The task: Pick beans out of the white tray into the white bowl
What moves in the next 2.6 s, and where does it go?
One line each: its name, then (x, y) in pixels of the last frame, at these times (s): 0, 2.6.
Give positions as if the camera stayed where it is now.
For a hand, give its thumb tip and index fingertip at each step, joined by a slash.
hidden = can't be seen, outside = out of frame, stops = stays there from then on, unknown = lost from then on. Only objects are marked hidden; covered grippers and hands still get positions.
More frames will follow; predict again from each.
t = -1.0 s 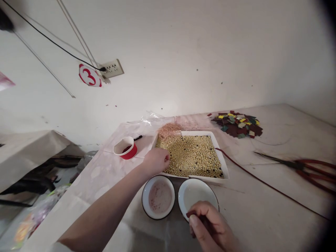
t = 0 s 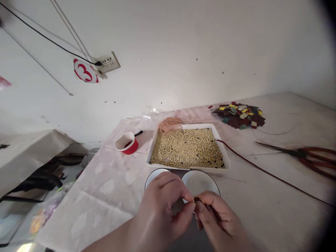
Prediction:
small yellow bean: (194, 202) (196, 195)
left hand: (188, 199)/(191, 203) (190, 191)/(193, 194)
right hand: (196, 200)/(195, 214) (204, 194)/(201, 203)

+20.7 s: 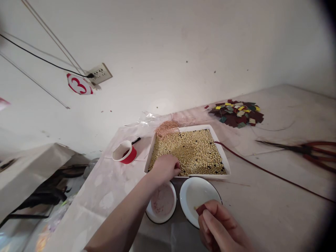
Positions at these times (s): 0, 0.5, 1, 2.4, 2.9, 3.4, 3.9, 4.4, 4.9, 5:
left hand: (179, 172)/(178, 167) (177, 165)/(175, 167) (197, 211)/(199, 216) (174, 173)/(176, 175) (180, 170)/(178, 166) (180, 166)/(178, 168) (200, 204)/(204, 210) (200, 206)/(203, 213) (196, 206)/(197, 211) (196, 206)/(198, 212)

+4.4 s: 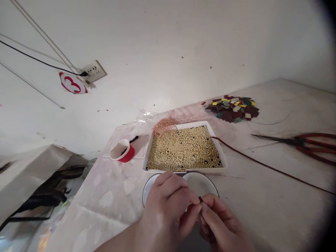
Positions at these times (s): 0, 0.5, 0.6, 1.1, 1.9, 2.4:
small flat brown strip: (201, 200) (199, 200) (199, 200) (199, 201) (194, 200) (194, 201)
left hand: (196, 200)/(199, 206) (192, 200)/(194, 204) (192, 200)/(194, 205) (184, 202)/(190, 211) (174, 165)/(171, 162) (172, 167)/(171, 163)

